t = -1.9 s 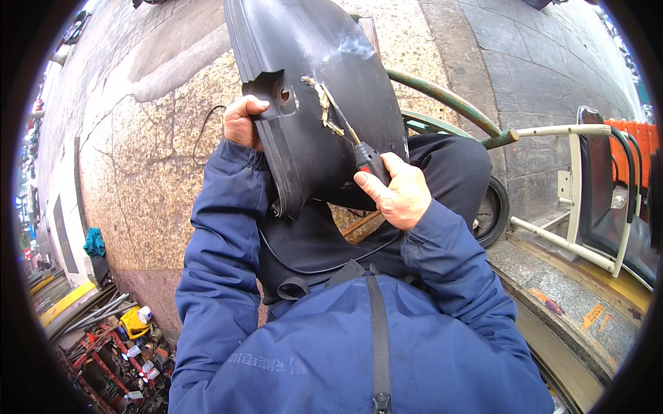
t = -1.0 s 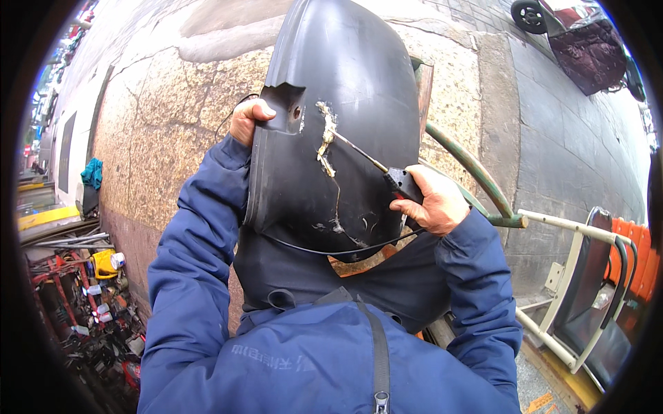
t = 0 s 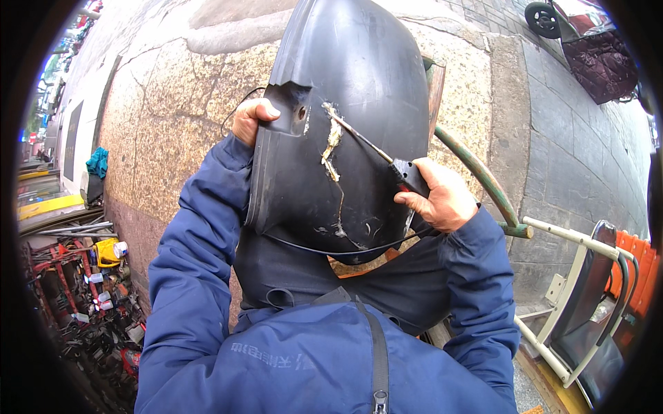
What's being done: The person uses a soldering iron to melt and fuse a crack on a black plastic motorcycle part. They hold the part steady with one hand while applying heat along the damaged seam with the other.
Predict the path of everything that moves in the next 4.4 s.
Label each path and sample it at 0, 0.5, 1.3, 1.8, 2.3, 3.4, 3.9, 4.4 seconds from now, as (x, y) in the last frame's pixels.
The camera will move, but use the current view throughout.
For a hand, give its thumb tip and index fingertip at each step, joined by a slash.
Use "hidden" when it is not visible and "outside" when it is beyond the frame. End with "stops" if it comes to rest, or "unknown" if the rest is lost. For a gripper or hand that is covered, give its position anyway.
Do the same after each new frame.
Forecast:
black plastic motorcycle fender: (345, 124) (343, 122) (343, 122) (348, 124) (365, 135) stops
soldering iron with red switch: (406, 175) (400, 183) (393, 194) (375, 213) (378, 233) stops
left hand: (265, 113)/(295, 106) (265, 109)/(295, 104) (269, 109)/(292, 104) (276, 111)/(309, 103) (299, 130)/(343, 122) (300, 131)/(346, 113) stops
right hand: (398, 199)/(410, 173) (392, 207)/(406, 182) (386, 217)/(399, 192) (358, 233)/(379, 219) (358, 246)/(384, 240) stops

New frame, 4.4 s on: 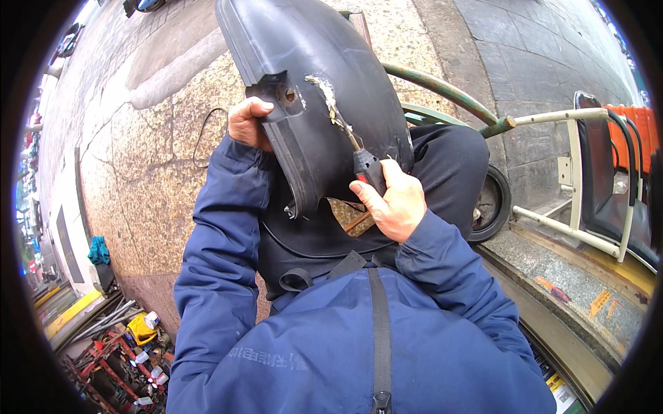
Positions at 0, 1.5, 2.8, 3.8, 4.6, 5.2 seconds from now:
soldering iron with red switch: (367, 167) (370, 160) (372, 156) (369, 146) (380, 139) (379, 145)
right hand: (353, 186)/(374, 174) (354, 178)/(378, 171) (357, 174)/(379, 165) (354, 166)/(378, 158) (365, 154)/(375, 151) (365, 160)/(373, 156)

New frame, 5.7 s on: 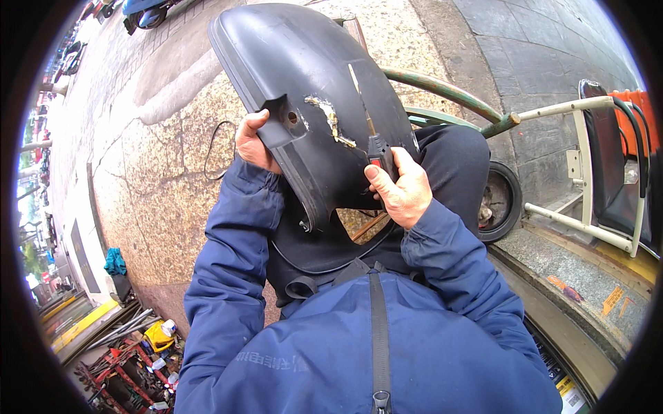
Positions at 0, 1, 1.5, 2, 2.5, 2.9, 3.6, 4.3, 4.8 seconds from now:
left hand: (258, 114)/(286, 97) (268, 127)/(303, 111) (270, 129)/(306, 115) (267, 128)/(302, 112) (263, 128)/(303, 110) stops

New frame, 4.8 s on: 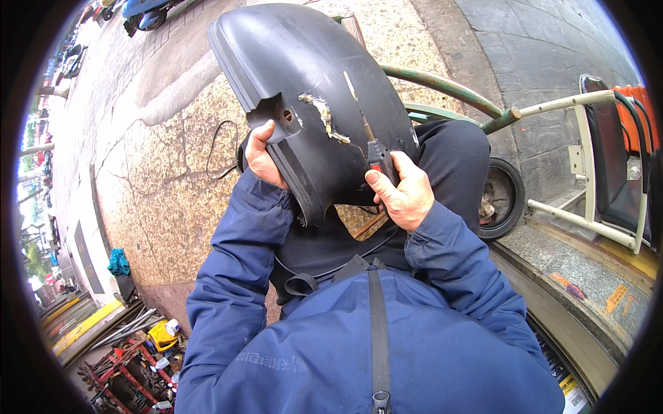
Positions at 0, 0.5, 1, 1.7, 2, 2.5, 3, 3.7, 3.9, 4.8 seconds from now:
soldering iron with red switch: (378, 157) (378, 158) (378, 159) (378, 157) (379, 157) (378, 157) (379, 158) (399, 153) (394, 156) (390, 158)

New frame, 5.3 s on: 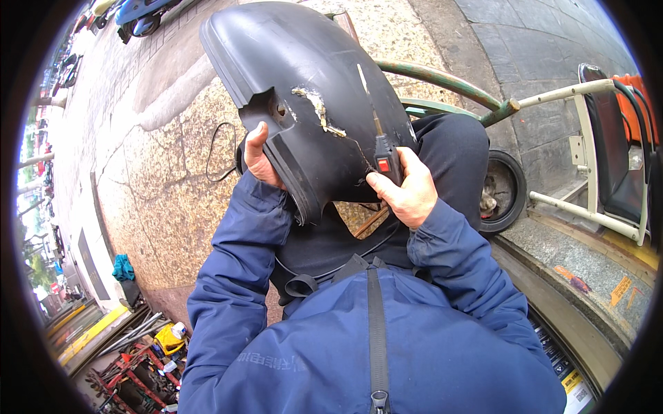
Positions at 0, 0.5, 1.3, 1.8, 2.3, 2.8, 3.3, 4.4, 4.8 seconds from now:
black plastic motorcycle fender: (307, 99) (307, 100) (306, 100) (306, 101) (307, 100) hidden hidden (320, 85) (321, 84)
soldering iron with red switch: (385, 155) (384, 155) (384, 154) (384, 155) (384, 155) (384, 155) (383, 155) (387, 140) (389, 139)

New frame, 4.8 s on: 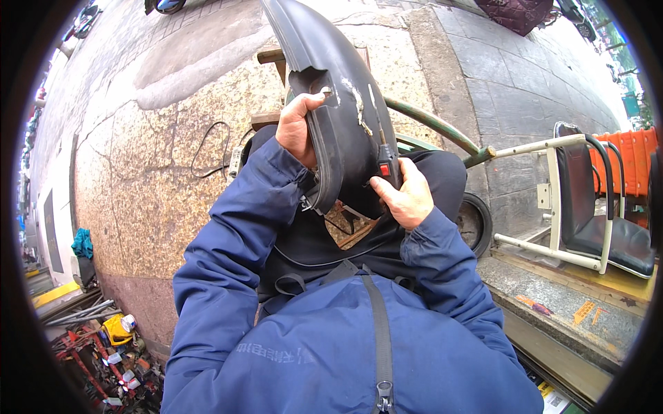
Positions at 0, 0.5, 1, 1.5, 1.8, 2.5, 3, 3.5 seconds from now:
black plastic motorcycle fender: (338, 103) (337, 103) (333, 108) (304, 112) (295, 113) (322, 115) stops
soldering iron with red switch: (386, 161) (385, 164) (385, 171) (376, 176) (379, 177) (385, 171) (377, 165) (331, 150)
left hand: (316, 96)/(344, 97) (314, 94)/(346, 96) (304, 101)/(335, 100) (272, 106)/(300, 98) (263, 115)/(281, 114) (319, 158)/(316, 141) (373, 197)/(379, 160) (338, 182)/(339, 142)
right hand: (371, 181)/(383, 169) (370, 183)/(381, 171) (368, 189)/(380, 177) (361, 194)/(375, 177) (367, 192)/(378, 177) (366, 184)/(373, 171) (429, 191)/(427, 175) (395, 286)/(394, 286)

